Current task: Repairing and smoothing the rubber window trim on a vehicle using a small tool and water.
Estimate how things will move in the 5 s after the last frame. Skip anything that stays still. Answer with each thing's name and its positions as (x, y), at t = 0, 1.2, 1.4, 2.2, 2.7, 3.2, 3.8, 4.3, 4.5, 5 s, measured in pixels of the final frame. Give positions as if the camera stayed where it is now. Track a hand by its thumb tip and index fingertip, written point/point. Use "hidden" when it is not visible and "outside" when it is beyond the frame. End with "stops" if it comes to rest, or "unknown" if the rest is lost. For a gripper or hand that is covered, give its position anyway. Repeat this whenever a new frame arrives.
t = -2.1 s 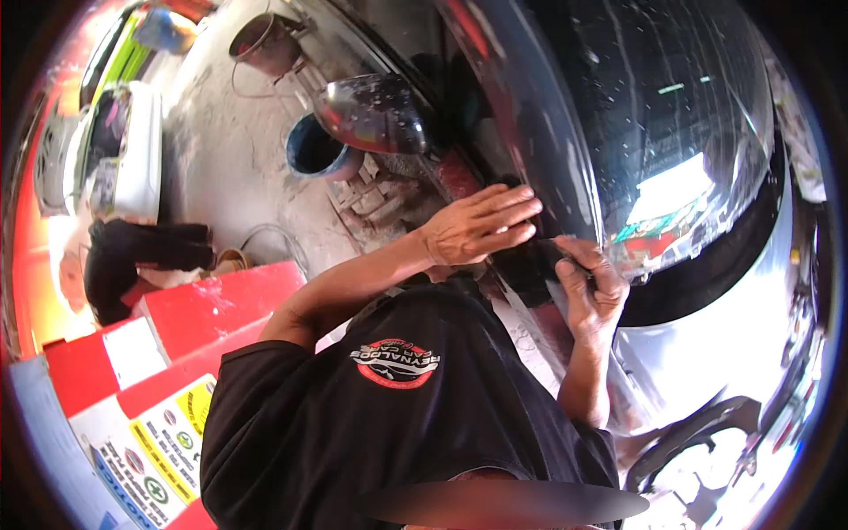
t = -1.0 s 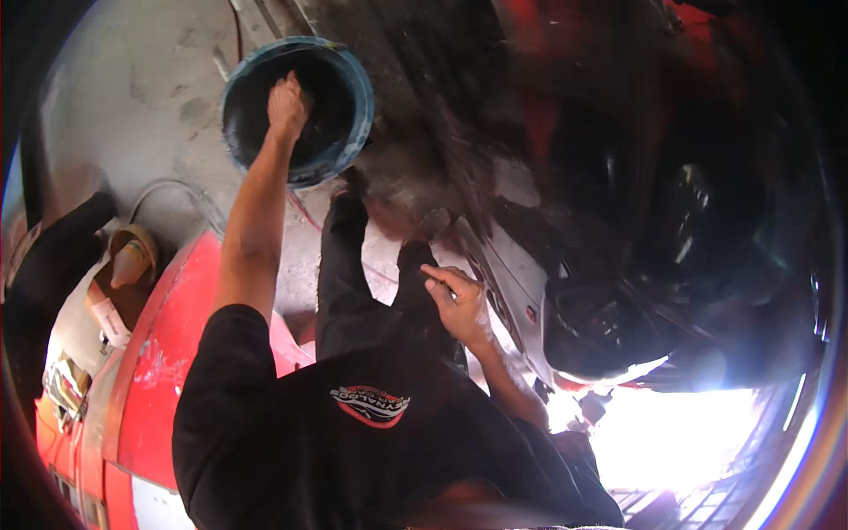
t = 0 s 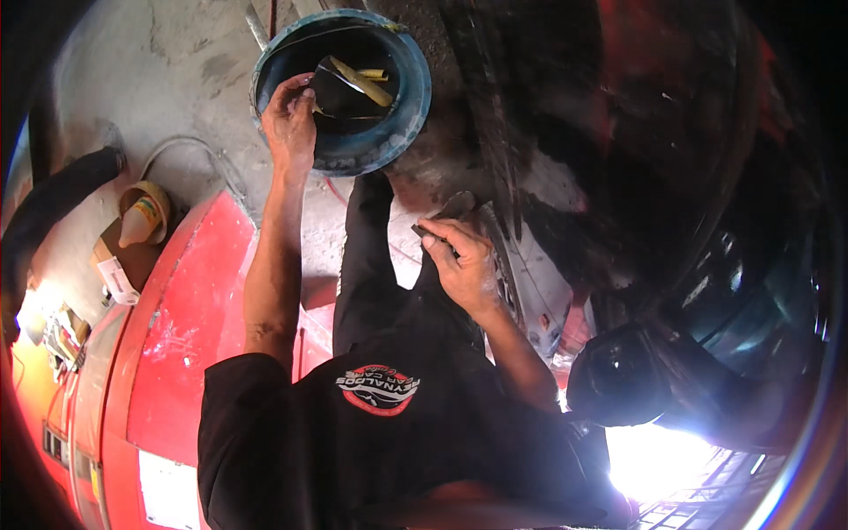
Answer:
small folded black sandpaper: (428, 235) (411, 206) (377, 163) (358, 136) (349, 123) (337, 134) (376, 132) (384, 162) (379, 164) (460, 184)
green cloth: hidden hidden hidden hidden (326, 134) (318, 171) (357, 150) (365, 173) (342, 160) (270, 123)
black and yellow sandpaper sheet: (350, 87) (371, 79) (371, 79) (371, 79) (371, 79) (371, 79) (371, 79) (371, 79) (371, 79) hidden
purple-gray rag: hidden hidden hidden hidden hidden (315, 143) (337, 112) (328, 124) (385, 108) hidden
left hand: (309, 92)/(309, 79) (346, 71)/(344, 66) (336, 66)/(335, 61) (348, 98)/(350, 96) (313, 91)/(320, 92) (318, 94)/(340, 96) (293, 102)/(303, 92) (282, 112)/(280, 90) (333, 148)/(308, 116) (224, 107)/(277, 65)
right hand: (429, 238)/(424, 221) (416, 210)/(406, 193) (388, 163)/(375, 146) (360, 110)/(358, 100) (344, 131)/(346, 121) (328, 152)/(317, 137) (381, 131)/(375, 124) (387, 156)/(383, 143) (381, 156)/(375, 137) (451, 193)/(423, 148)

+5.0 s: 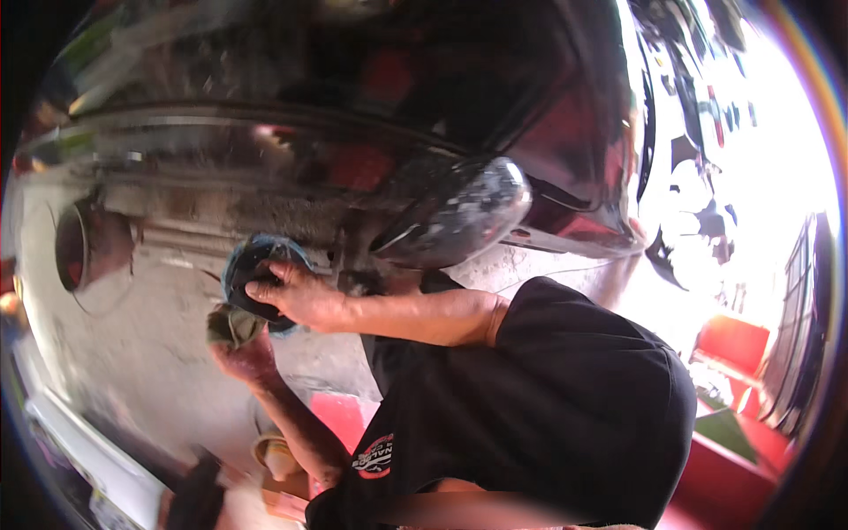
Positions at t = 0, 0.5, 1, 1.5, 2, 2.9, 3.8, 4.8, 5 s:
small folded black sandpaper: (262, 281) (550, 231) (655, 192) (658, 186) (651, 194) (641, 197) (633, 184) (627, 159) (631, 163)
green cloth: (235, 326) hidden (619, 85) (616, 101) (623, 142) outside outside stops
right hand: (251, 289)/(248, 286) (552, 246)/(540, 207) (655, 194)/(653, 181) (655, 184)/(657, 178) (648, 194)/(650, 185) (636, 203)/(643, 180) (627, 193)/(632, 164) (624, 173)/(631, 151) (627, 174)/(634, 149)

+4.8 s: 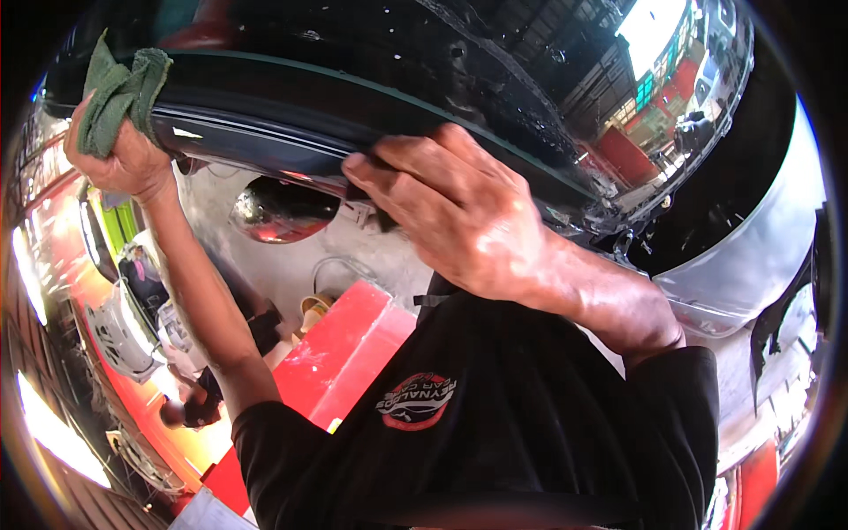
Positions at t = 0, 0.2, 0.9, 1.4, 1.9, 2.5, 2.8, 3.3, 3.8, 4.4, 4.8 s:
small folded black sandpaper: (375, 201) (419, 206) (343, 183) (208, 109) (141, 78) (146, 92) (131, 88) (170, 120) (117, 113) (113, 119) (98, 121)
green cloth: (122, 95) (118, 99) (101, 108) (69, 90) (76, 76) (64, 99) (58, 103) (58, 97) (60, 94) (56, 94) (62, 91)
left hand: (112, 105)/(87, 111) (112, 105)/(87, 110) (93, 116)/(77, 131) (63, 95)/(56, 110) unknown
right hand: (410, 219)/(391, 186) (431, 222)/(404, 181) (342, 182)/(301, 144) (213, 106)/(184, 95) (156, 75)/(129, 82) (145, 86)/(124, 93) (145, 78)/(122, 87) (207, 105)/(139, 108) (121, 106)/(103, 100) (130, 121)/(97, 105) (114, 122)/(87, 102)

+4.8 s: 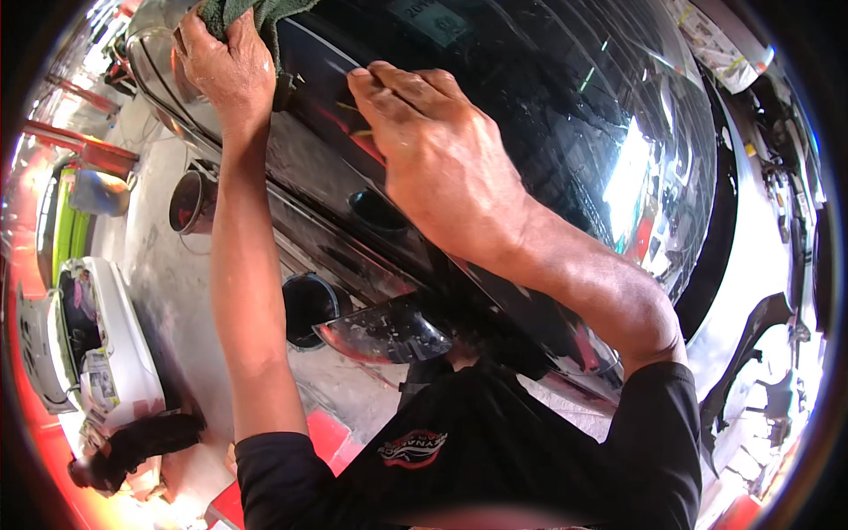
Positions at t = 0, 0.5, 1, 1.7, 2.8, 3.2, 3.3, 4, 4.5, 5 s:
small folded black sandpaper: (362, 122) (397, 158) (317, 73) (309, 77) (409, 139) (446, 167) (510, 222) (626, 334) (616, 355) (620, 363)
green cloth: (249, 13) (248, 21) (257, 10) (241, 7) outside outside (287, 1) (561, 277) outside outside
left hand: (242, 6)/(209, 14) (249, 4)/(216, 8) (236, 15)/(201, 18) (222, 7)/outside (225, 8)/(188, 4) outside (284, 7)/outside (573, 321)/(582, 310) outside outside
right hand: (386, 149)/(374, 84) (402, 163)/(395, 106) (344, 103)/(340, 59) (319, 66)/(311, 41) (275, 24)/(274, 10) (470, 183)/(439, 122) (533, 230)/(507, 169) (624, 341)/(632, 319) (614, 357)/(621, 334) (616, 358)/(625, 336)

